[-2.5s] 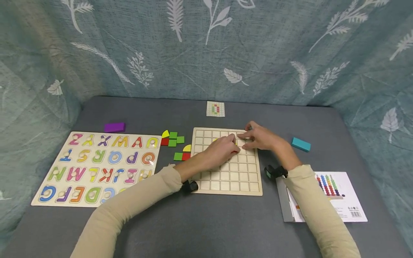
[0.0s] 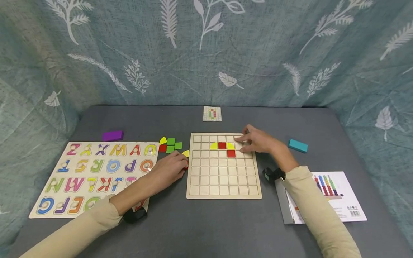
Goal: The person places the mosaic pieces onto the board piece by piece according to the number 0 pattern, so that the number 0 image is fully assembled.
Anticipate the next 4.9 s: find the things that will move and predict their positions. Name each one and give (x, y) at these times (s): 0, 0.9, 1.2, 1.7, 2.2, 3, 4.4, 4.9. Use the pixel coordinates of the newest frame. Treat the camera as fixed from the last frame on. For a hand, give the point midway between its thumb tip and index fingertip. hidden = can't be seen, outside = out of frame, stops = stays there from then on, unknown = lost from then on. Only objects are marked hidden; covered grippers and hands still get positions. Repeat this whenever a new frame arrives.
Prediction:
red square tile: hidden hidden (195, 165) (213, 162) (229, 159) (232, 159) stops
left hand: (179, 168) (186, 168) (193, 167) (210, 165) (224, 163) (228, 163) (227, 164) (206, 173)

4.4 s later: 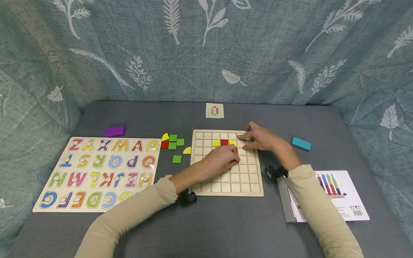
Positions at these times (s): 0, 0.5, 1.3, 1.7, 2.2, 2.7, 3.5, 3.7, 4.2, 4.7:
red square tile: (165, 145) (165, 145) (165, 145) (165, 145) (165, 144) (167, 149) (166, 156) (166, 158) stops
left hand: (229, 163) (208, 172) (164, 157) (165, 144) (164, 142) (167, 148) (165, 158) stops

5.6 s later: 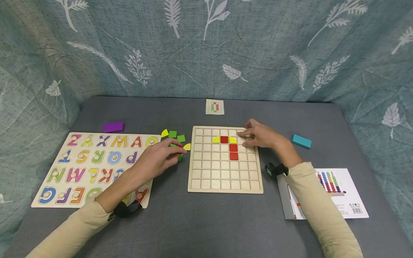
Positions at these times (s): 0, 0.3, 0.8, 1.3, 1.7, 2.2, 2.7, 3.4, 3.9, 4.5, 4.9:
red square tile: (172, 156) (177, 156) (194, 157) (230, 164) (234, 166) stops
left hand: (176, 154) (179, 154) (193, 159) (226, 167) (230, 168) (230, 167) (230, 168) (229, 169) (205, 166) (157, 143) (158, 141)

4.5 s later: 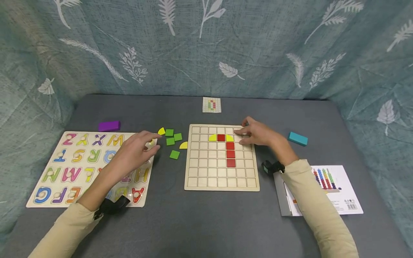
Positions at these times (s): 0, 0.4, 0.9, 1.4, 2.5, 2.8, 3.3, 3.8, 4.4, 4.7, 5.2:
yellow quarter-circle tile: (184, 145) (184, 145) (184, 145) (184, 145) (184, 145) (183, 146) (183, 145) (175, 148) stops
left hand: (153, 142) (154, 140) (157, 139) (179, 147) (182, 145) (180, 149) (182, 149) (175, 151) stops

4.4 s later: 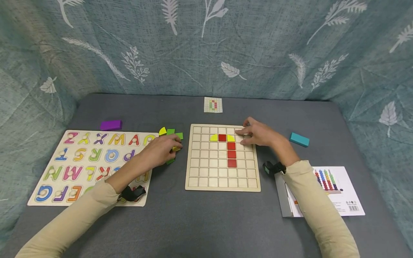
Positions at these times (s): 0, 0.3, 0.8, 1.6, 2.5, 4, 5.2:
yellow quarter-circle tile: (176, 148) (176, 149) (177, 149) (177, 149) (186, 150) (224, 167) (234, 174)
left hand: (172, 150) (172, 149) (173, 150) (176, 150) (183, 151) (219, 167) (224, 174)

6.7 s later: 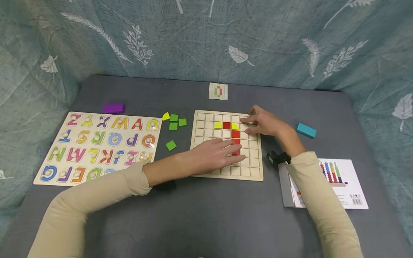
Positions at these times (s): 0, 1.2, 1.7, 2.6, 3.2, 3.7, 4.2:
green square tile: (171, 145) (171, 145) (171, 145) (171, 149) (171, 150) (171, 152) (180, 152)
left hand: (226, 158) (183, 145) (176, 144) (170, 150) (169, 150) (168, 152) (179, 154)

